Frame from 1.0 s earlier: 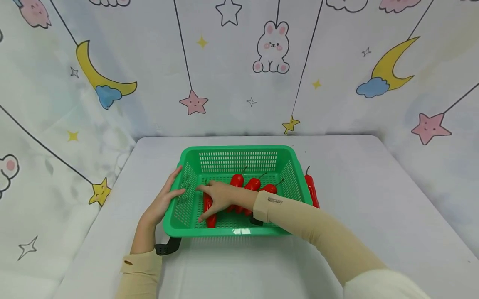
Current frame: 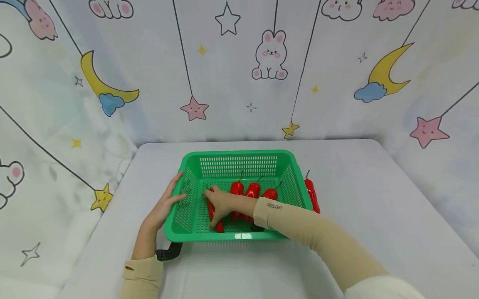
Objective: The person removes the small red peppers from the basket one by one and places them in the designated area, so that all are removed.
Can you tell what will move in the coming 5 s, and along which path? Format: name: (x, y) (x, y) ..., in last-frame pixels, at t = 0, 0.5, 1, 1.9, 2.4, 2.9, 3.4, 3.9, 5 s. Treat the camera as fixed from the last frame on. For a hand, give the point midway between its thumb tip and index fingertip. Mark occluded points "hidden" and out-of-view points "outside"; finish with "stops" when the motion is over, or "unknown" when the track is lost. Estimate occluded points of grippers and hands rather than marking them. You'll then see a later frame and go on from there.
red pepper: (213, 212) (216, 205) (219, 194) (244, 178) (263, 172) (275, 171) (287, 171) (305, 169) (333, 174)
right hand: (205, 211) (208, 204) (211, 195) (236, 180) (255, 172) (266, 169) (277, 167) (296, 165) (326, 169)

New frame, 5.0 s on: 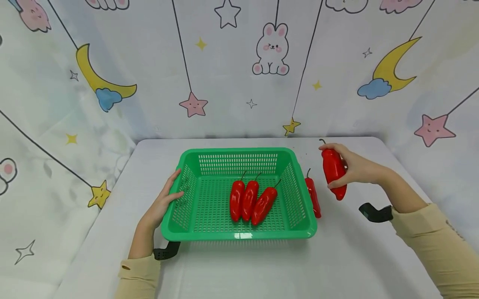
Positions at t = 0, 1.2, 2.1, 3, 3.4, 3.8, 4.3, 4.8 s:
red pepper: (335, 173) (335, 183) (330, 195) (325, 201) stops
right hand: (327, 168) (328, 178) (325, 192) (319, 198) (318, 198) (318, 198) (321, 197) (327, 186)

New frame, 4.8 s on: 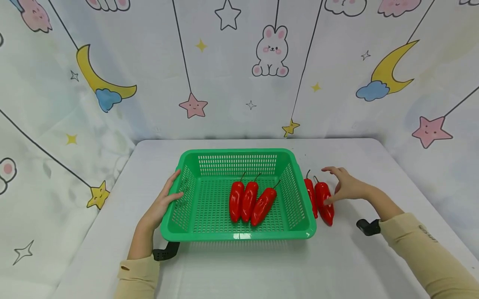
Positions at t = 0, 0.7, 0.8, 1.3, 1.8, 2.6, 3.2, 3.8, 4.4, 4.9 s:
right hand: (325, 187) (321, 177) (320, 175) (311, 167) (301, 161) (278, 157) (264, 158) (250, 159) (240, 163) (232, 169)

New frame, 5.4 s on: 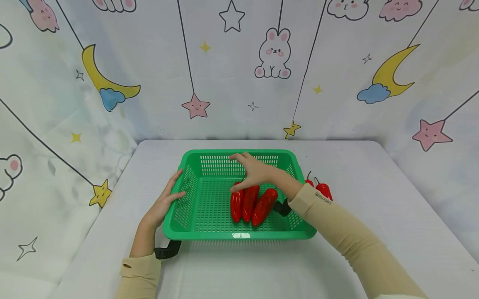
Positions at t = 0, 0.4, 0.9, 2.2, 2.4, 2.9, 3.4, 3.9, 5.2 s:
red pepper: (237, 203) (237, 203) (237, 203) (235, 204) (235, 204) (236, 204) (234, 197) (241, 186) (262, 174)
right hand: (230, 174) (229, 183) (228, 191) (227, 202) (226, 201) (228, 202) (227, 194) (232, 184) (252, 173)

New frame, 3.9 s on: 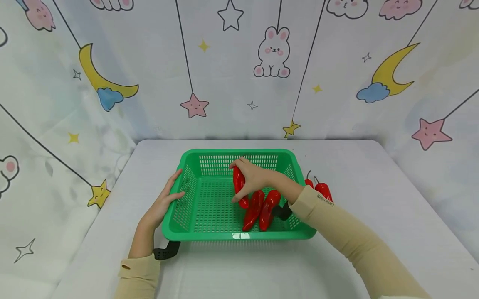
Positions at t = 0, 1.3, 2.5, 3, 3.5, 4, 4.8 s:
red pepper: (240, 186) (261, 174) (295, 173) (311, 172) (320, 172) (333, 175) (340, 182)
right hand: (232, 184) (252, 173) (287, 169) (303, 168) (314, 168) (325, 171) (334, 179)

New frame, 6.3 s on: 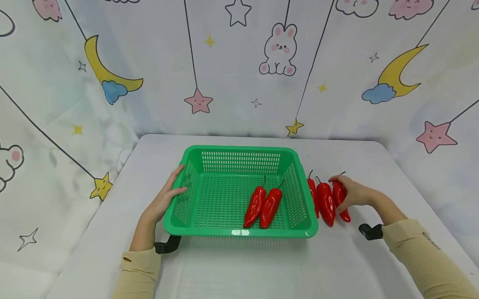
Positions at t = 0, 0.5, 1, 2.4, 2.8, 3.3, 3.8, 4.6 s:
right hand: (334, 197) (332, 201) (329, 201) (330, 194) (328, 188) (322, 177) (310, 170) (291, 165)

